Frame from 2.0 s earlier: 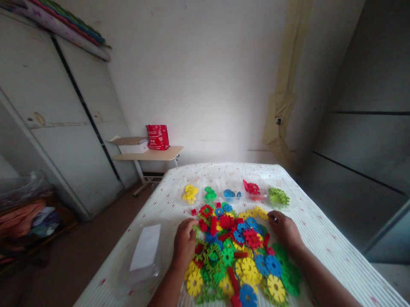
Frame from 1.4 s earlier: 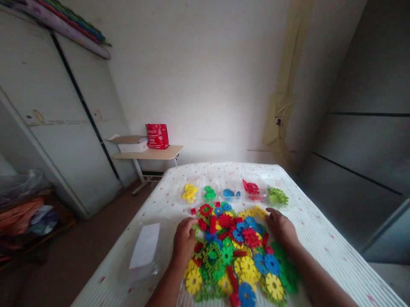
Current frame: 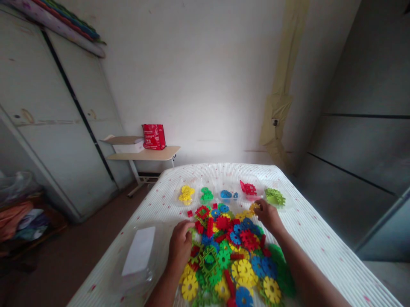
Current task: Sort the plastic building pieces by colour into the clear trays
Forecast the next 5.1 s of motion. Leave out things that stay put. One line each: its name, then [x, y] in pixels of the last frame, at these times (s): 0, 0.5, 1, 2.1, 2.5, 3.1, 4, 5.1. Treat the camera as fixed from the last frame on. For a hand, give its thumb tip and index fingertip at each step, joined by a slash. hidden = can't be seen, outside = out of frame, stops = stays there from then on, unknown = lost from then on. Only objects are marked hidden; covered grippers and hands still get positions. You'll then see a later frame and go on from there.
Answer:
yellow gear piece: [254, 208] [249, 213] [246, 213] [184, 192] [184, 192] hidden hidden hidden
red plastic building piece: [222, 223] [222, 223] [222, 223] [222, 223] [222, 223] [222, 223] [223, 220] [198, 224]
right hand: [257, 209]/[254, 206] [250, 214]/[249, 212] [248, 214]/[247, 210] [195, 185]/[194, 180] [220, 197]/[216, 197] [227, 225]/[227, 218] [224, 217]/[219, 211] [199, 229]/[198, 228]

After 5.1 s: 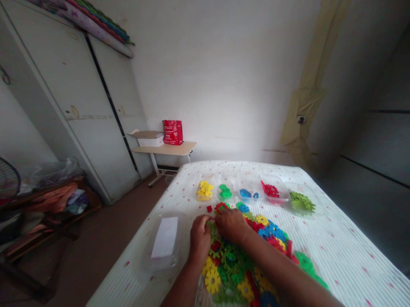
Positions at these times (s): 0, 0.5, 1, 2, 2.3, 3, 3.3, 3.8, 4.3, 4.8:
red plastic building piece: [218, 219] [222, 219] [276, 185] hidden hidden hidden hidden hidden hidden hidden
bunch of red building pieces: hidden hidden [245, 224] [243, 223] [244, 224] [231, 227] [235, 227] [238, 223] [274, 182] [270, 191]
right hand: [220, 224]/[219, 223] [223, 223]/[222, 222] [274, 187]/[274, 186] [244, 224]/[241, 215] [246, 227]/[243, 218] [238, 229]/[226, 225] [241, 227]/[233, 223] [241, 226]/[238, 218] [276, 185]/[278, 180] [273, 185]/[271, 188]

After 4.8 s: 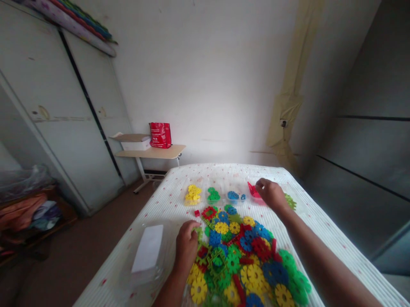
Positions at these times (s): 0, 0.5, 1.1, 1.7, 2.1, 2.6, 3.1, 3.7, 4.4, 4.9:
red ring gear: [209, 213] [207, 213] [223, 207] [258, 191] hidden hidden hidden hidden hidden hidden
small red cube connector: [197, 213] [197, 213] [197, 213] [197, 213] [197, 213] [196, 212] [257, 177] hidden hidden hidden
left hand: [194, 233]/[200, 226] [192, 233]/[199, 226] [192, 233]/[199, 226] [193, 233]/[199, 226] [191, 232]/[197, 225] [187, 231]/[191, 222] [188, 231]/[191, 221] [196, 240]/[204, 241] [197, 249]/[207, 237] [201, 236]/[203, 240]
right hand: [258, 186]/[257, 189] [210, 217]/[209, 214] [229, 205]/[231, 209] [263, 183]/[261, 182] [227, 199]/[222, 200] [200, 216]/[198, 216] [257, 180]/[257, 175] [282, 225]/[278, 222] [277, 226]/[273, 222] [277, 226]/[273, 224]

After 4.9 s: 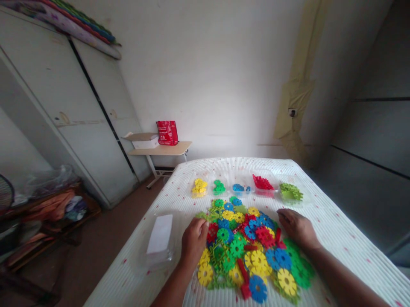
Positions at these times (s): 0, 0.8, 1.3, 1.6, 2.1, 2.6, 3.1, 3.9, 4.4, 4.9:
small red gear: [212, 232] [217, 232] [217, 218] [233, 210] [243, 216] [249, 205] [262, 179] hidden hidden hidden
large red gear: [265, 236] [265, 236] [264, 237] [266, 232] [249, 218] [250, 209] [264, 181] hidden hidden hidden
red stick connector: [278, 236] [278, 236] [278, 236] [278, 236] [278, 236] [278, 236] [278, 236] [280, 238] [278, 222] [282, 235]
left hand: [206, 225]/[208, 228] [208, 243]/[216, 228] [211, 230]/[214, 219] [225, 215]/[224, 212] [236, 215]/[235, 214] [231, 214]/[232, 212] [220, 211]/[221, 210] [214, 215]/[219, 212] stops
right hand: [281, 216]/[277, 214] [277, 219]/[273, 218] [270, 243]/[261, 226] [267, 230]/[266, 224] [251, 217]/[253, 212] [254, 208]/[254, 202] [263, 169]/[264, 166] [280, 229]/[280, 229] [280, 224]/[275, 220] [288, 246]/[279, 240]

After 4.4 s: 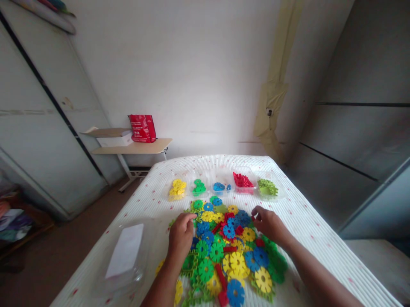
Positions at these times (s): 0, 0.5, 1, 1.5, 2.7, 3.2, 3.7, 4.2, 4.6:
red stick connector: [256, 219] [260, 232] [258, 228] [244, 179] hidden hidden hidden hidden hidden
yellow snowflake disc: [208, 217] [208, 217] [208, 217] [208, 217] [208, 217] [210, 216] [208, 210] [177, 182] [177, 186]
left hand: [190, 220]/[196, 216] [190, 220]/[197, 216] [191, 220]/[198, 217] [191, 221]/[198, 217] [202, 223]/[209, 214] [210, 220]/[212, 214] [206, 212]/[209, 210] [172, 180]/[175, 175] [171, 226]/[178, 219]
right hand: [258, 221]/[253, 218] [265, 243]/[257, 238] [261, 235]/[257, 232] [246, 169]/[247, 164] [256, 207]/[255, 211] stops

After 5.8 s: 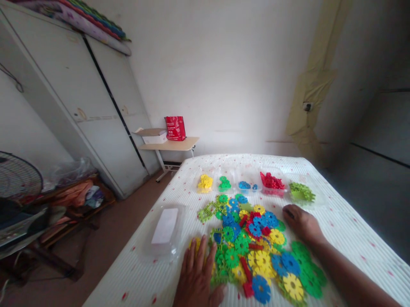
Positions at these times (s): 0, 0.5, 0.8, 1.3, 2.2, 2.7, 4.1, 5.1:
large yellow snowflake disc: [195, 245] [222, 220] [222, 219] [222, 219] hidden hidden hidden hidden
pile of mixed-colour building pieces: [254, 242] [260, 242] [263, 243] [256, 243] stops
solid lime green gear: hidden hidden hidden [246, 210] [261, 202] [248, 222] [232, 210] [230, 213]
lime green ring gear: [206, 213] [206, 213] [206, 213] [214, 212] [228, 210] stops
left hand: [220, 285]/[215, 246] [241, 250]/[240, 221] [253, 234]/[253, 213] [214, 213]/[213, 203] [220, 216]/[224, 206] [218, 215]/[222, 206] [221, 221]/[221, 200] [221, 219]/[224, 201]
right hand: [285, 213]/[284, 216] [285, 212]/[284, 216] [285, 212]/[284, 216] [253, 204]/[253, 205] [264, 201]/[264, 197] [253, 217]/[249, 214] [240, 211]/[234, 207] [235, 220]/[235, 214]

